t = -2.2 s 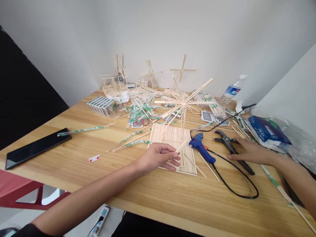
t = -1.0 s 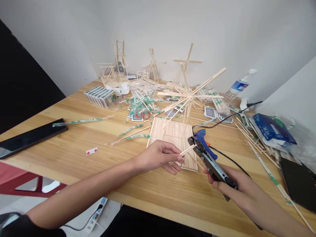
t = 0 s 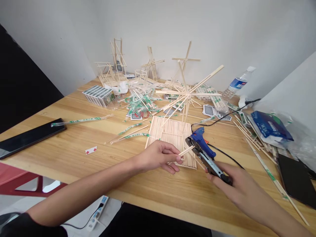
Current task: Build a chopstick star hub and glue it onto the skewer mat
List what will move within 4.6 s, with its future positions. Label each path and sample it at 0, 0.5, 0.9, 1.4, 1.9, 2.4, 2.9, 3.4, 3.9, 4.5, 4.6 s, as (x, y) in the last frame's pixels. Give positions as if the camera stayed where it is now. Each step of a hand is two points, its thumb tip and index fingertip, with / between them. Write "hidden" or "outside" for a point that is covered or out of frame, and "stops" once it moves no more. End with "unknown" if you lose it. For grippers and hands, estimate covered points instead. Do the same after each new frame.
black and grey cutting pliers: (207, 161) (208, 161) (207, 162) (205, 163) (199, 160) (192, 154) (192, 151) (192, 150) (204, 144) (195, 147) (194, 147)
bunch of short wooden chopstick pieces: (183, 153) (183, 151) (182, 151) (180, 149) (176, 146) (173, 141) (173, 138) (174, 139) (174, 135) (174, 132) (174, 132)
left hand: (188, 160)/(181, 159) (186, 158)/(180, 157) (187, 158)/(180, 157) (178, 154)/(177, 157) (171, 147)/(171, 151) (167, 143)/(167, 145) (167, 140)/(167, 141) (167, 141)/(167, 142) (172, 141)/(172, 142) (175, 139)/(174, 139) (175, 138)/(173, 140)
right hand: (207, 173)/(206, 178) (208, 175)/(208, 179) (207, 175)/(207, 180) (205, 175)/(206, 180) (199, 170)/(201, 178) (192, 165)/(195, 173) (189, 161)/(195, 172) (189, 160)/(196, 172) (197, 153)/(208, 169) (196, 158)/(199, 155) (197, 158)/(198, 155)

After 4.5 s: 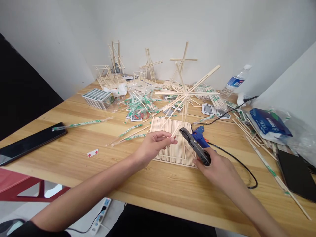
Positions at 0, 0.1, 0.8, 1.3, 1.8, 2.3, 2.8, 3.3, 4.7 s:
black and grey cutting pliers: (196, 146) (195, 146) (207, 135) (197, 136) (195, 138) (194, 138) (194, 139) (197, 139) (203, 157)
bunch of short wooden chopstick pieces: (175, 132) (174, 132) (179, 143) (178, 143) (177, 144) (178, 143) (179, 144) (181, 147) (180, 151)
left hand: (175, 139)/(175, 140) (175, 139)/(174, 140) (184, 148)/(179, 148) (185, 147)/(178, 148) (183, 147)/(177, 148) (184, 147)/(177, 149) (184, 149)/(179, 150) (187, 152)/(181, 152) (187, 159)/(181, 157)
right hand: (198, 157)/(200, 154) (198, 158)/(199, 154) (184, 147)/(188, 143) (177, 148)/(181, 144) (177, 148)/(180, 146) (177, 148)/(180, 146) (178, 150)/(179, 146) (180, 152)/(182, 146) (196, 166)/(202, 175)

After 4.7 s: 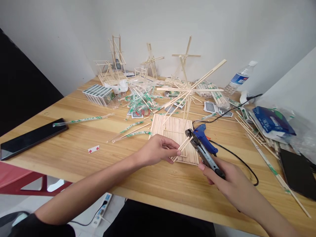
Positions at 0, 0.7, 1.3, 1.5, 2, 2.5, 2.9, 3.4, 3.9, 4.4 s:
black and grey cutting pliers: (204, 154) (206, 156) (206, 159) (206, 160) (203, 154) (200, 151) (203, 145) (212, 140) (205, 146) (212, 136)
left hand: (188, 156)/(182, 154) (182, 156)/(180, 157) (180, 158)/(180, 158) (179, 158)/(179, 159) (177, 155)/(177, 156) (175, 152)/(175, 155) (177, 151)/(176, 153) (187, 150)/(180, 149) (189, 150)/(181, 149) (190, 152)/(182, 151)
right hand: (197, 163)/(202, 172) (201, 165)/(208, 177) (204, 168)/(211, 179) (204, 169)/(213, 181) (206, 165)/(210, 172) (204, 160)/(212, 171) (204, 153)/(214, 165) (214, 152)/(217, 153) (217, 159)/(215, 156) (188, 146)/(193, 147)

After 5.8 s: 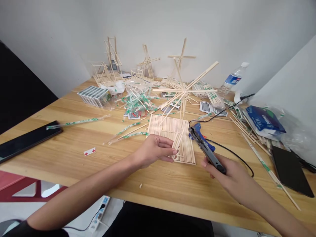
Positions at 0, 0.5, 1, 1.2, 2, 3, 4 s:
black and grey cutting pliers: (207, 151) (204, 152) (204, 157) (203, 159) (202, 157) (201, 157) (222, 130)
bunch of short wooden chopstick pieces: (177, 143) (177, 144) (177, 145) (177, 145) (176, 152) (176, 153) (176, 142)
left hand: (185, 152)/(174, 151) (186, 154)/(174, 152) (185, 159)/(176, 154) (182, 155)/(176, 153) (178, 160)/(178, 160) (176, 161)/(177, 161) (186, 149)/(175, 149)
right hand: (201, 160)/(206, 167) (198, 162)/(202, 168) (199, 169)/(204, 173) (199, 169)/(204, 174) (200, 167)/(210, 179) (205, 165)/(211, 175) (214, 134)/(235, 135)

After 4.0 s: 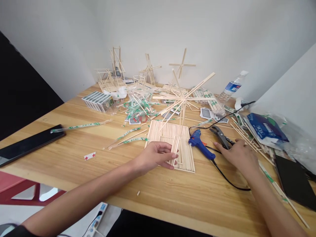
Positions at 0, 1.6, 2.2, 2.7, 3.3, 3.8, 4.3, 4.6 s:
blue hot glue gun: (199, 143) (199, 143) (199, 143) (199, 143) (198, 140) (214, 134) (211, 138) (203, 140)
bunch of short wooden chopstick pieces: (175, 149) (177, 148) (174, 144) (167, 135) (162, 129) (159, 130) (160, 129) (153, 123)
left hand: (184, 156)/(174, 156) (183, 154)/(178, 158) (181, 150)/(174, 152) (172, 140)/(169, 141) (165, 134)/(165, 135) (160, 134)/(160, 136) (156, 131)/(160, 129) (152, 126)/(156, 124)
right hand: (215, 141)/(236, 143) (276, 158)/(292, 163) unknown

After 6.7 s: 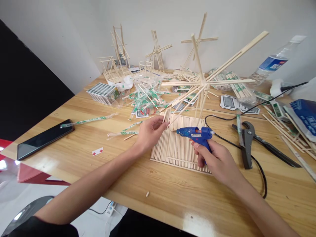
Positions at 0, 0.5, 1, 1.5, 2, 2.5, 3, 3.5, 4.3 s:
blue hot glue gun: (199, 135) (199, 137) (201, 136) (203, 136) (205, 135) (207, 136) stops
bunch of short wooden chopstick pieces: (166, 117) (164, 117) (160, 115) (159, 113) (170, 122) (172, 122) stops
left hand: (170, 123)/(170, 123) (167, 123)/(168, 123) (161, 121)/(165, 119) (161, 118)/(162, 116) (170, 124)/(171, 125) (172, 125)/(175, 127) (174, 125)/(179, 127) (173, 124)/(175, 127) (173, 126)/(177, 125)

